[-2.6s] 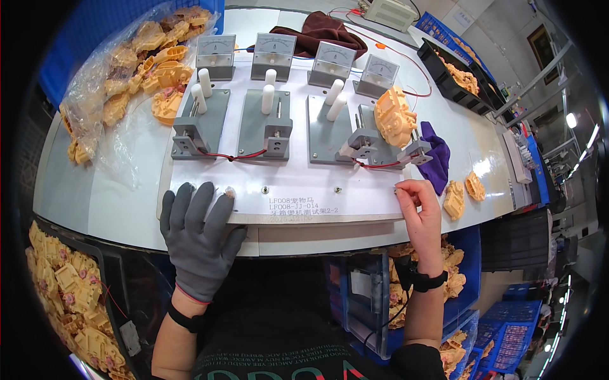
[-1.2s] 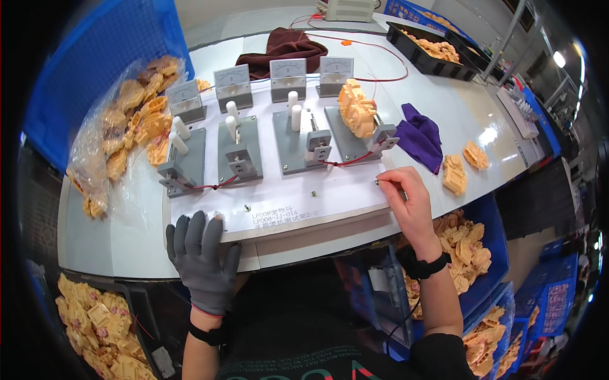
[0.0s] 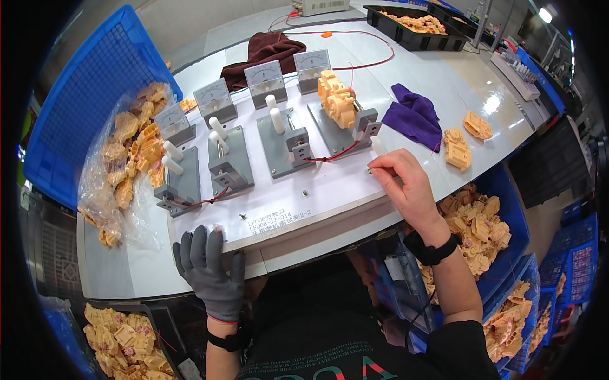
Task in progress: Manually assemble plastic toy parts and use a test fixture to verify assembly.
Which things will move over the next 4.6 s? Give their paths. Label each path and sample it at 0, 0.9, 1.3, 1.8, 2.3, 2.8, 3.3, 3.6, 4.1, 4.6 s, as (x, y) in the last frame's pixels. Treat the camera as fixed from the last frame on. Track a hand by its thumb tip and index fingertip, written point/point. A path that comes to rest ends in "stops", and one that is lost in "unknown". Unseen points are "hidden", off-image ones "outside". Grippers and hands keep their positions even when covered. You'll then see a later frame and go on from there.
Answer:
orange plastic toy gearbox: (336, 99) (336, 99) (336, 99) (336, 99) (341, 103) (413, 144) (471, 187) hidden hidden hidden
orange plastic toy gearbox: (157, 172) (157, 172) (157, 172) (157, 172) (157, 172) (157, 172) (157, 172) (157, 172) (157, 172) (176, 172)
left hand: (238, 254)/(216, 230) (238, 255)/(217, 230) (237, 254)/(216, 230) (235, 261)/(215, 234) (314, 111)/(338, 77) (338, 80)/(341, 74) (347, 271)/(330, 181) (279, 303)/(270, 260) (161, 206)/(146, 191) (168, 165)/(166, 162)
right hand: (376, 172)/(376, 167) (373, 169)/(376, 166) (373, 169)/(374, 165) (372, 168)/(375, 160) (358, 141)/(370, 119) (356, 145)/(374, 135) (456, 212)/(478, 182) (541, 259)/(548, 250) (527, 220)/(529, 211) (294, 277)/(285, 252)

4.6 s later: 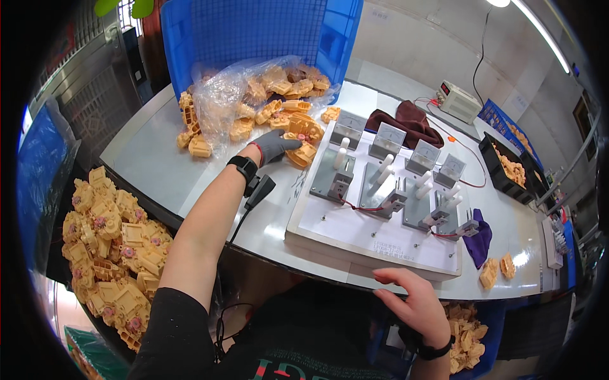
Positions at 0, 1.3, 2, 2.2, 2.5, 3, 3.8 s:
orange plastic toy gearbox: (300, 152) (291, 174) (316, 135) (331, 126) (345, 133) (349, 145) (344, 152)
left hand: (302, 142)/(291, 136) (262, 168)/(272, 163) (302, 130)/(299, 121) (335, 140)/(326, 114) (339, 155)/(346, 134) (334, 164)/(344, 147) (292, 133)/(304, 116)
right hand: (379, 292)/(382, 273) (330, 212)/(346, 178) (326, 219)/(336, 192) (326, 219)/(336, 191) (324, 220)/(336, 190) (321, 222)/(335, 191) (335, 216)/(342, 208)

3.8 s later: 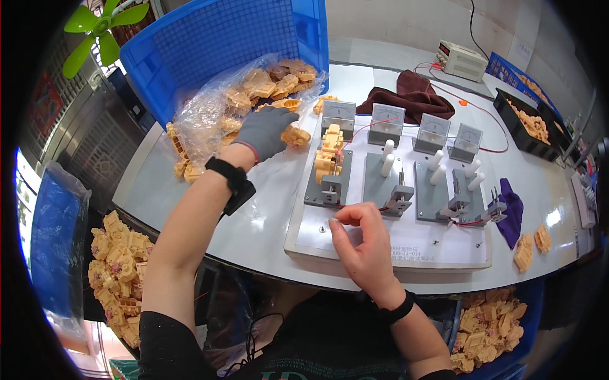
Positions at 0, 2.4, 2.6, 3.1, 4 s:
orange plastic toy gearbox: (293, 136) (361, 144) (385, 123) (393, 153) hidden
left hand: (283, 139)/(292, 117) (333, 131)/(341, 119) (386, 141)/(376, 94) (385, 161)/(399, 129) (381, 169)/(385, 164)
right hand: (333, 227)/(340, 217) (389, 222)/(398, 200) (387, 226)/(396, 206) (386, 228)/(395, 207) (402, 222)/(408, 202)

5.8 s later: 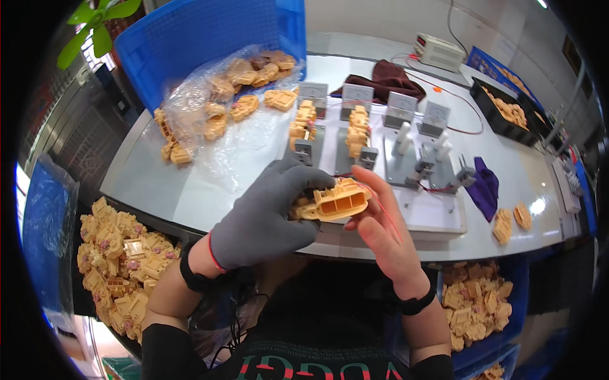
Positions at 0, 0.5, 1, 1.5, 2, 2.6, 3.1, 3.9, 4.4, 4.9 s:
orange plastic toy gearbox: (331, 201) (373, 214) (360, 160) (397, 112) (390, 98) (414, 134) (411, 142) stops
orange plastic toy gearbox: (245, 106) (245, 106) (245, 106) (245, 106) (245, 106) (245, 106) (247, 107) (249, 108) (253, 113) (230, 92)
left hand: (303, 220)/(322, 181) (339, 206)/(350, 185) (324, 121)/(351, 120) (390, 78)/(398, 93) (406, 86)/(392, 75) (399, 156)/(428, 129) (351, 138)/(376, 91) (245, 117)/(245, 106) (247, 125)/(246, 110) (211, 90)/(238, 83)
right hand: (361, 215)/(359, 169) (410, 209)/(391, 188) (418, 181)/(422, 166) (412, 186)/(418, 172) (413, 187)/(417, 179) (415, 188)/(419, 179) (424, 185)/(436, 171) (432, 196)/(437, 190) (416, 203)/(419, 200) (412, 207)/(416, 202)

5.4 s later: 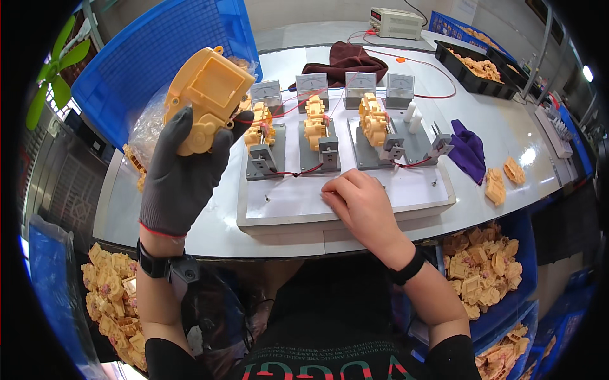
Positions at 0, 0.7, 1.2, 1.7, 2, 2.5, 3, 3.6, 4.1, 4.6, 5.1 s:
orange plastic toy gearbox: (206, 100) (281, 124) (353, 83) (380, 81) (377, 84) (375, 82) (381, 80) (384, 85) (398, 95) (400, 97) (411, 117)
left hand: (181, 115)/(210, 102) (285, 163)/(270, 105) (343, 112)/(346, 69) (356, 73)/(377, 67) (357, 75)/(374, 73) (370, 69)/(370, 68) (380, 70)/(378, 68) (383, 71)/(384, 68) (388, 88)/(399, 86) (381, 93)/(402, 90) (402, 107)/(427, 106)
right hand: (326, 196)/(330, 190) (328, 195)/(331, 190) (438, 149)/(442, 139) (414, 141)/(424, 133) (414, 140)/(422, 141) (409, 140)/(419, 140) (416, 144)/(423, 144) (421, 146)/(425, 144) (425, 150)/(424, 148) (430, 152)/(431, 152) (432, 152)/(434, 152)

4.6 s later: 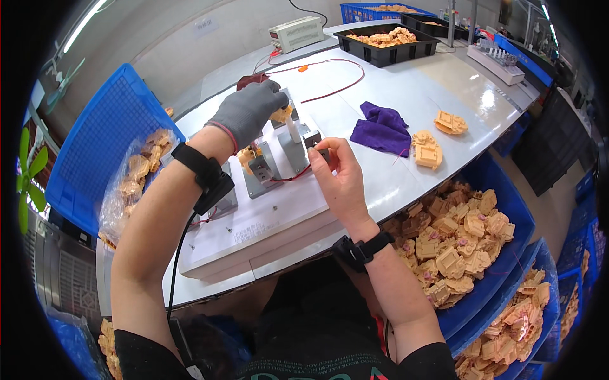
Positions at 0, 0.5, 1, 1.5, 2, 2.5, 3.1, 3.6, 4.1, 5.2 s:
orange plastic toy gearbox: (282, 112) (298, 126) (298, 134) (289, 131) stops
left hand: (261, 118)/(279, 106) (282, 122)/(308, 108) (283, 141)/(305, 97) (197, 270)/(175, 249) (189, 271)/(184, 255) (188, 273)/(182, 256) (190, 270)/(183, 254) (194, 264)/(184, 252) (201, 259)/(186, 248) (216, 246)/(200, 234)
right hand: (310, 154)/(318, 152) (314, 153)/(321, 151) (320, 152)/(328, 137) (341, 165)/(342, 159) (352, 177)/(348, 173) (351, 175)/(346, 173) (354, 173)/(348, 171) (361, 167)/(355, 166) (370, 158)/(365, 155) (384, 149)/(384, 136)

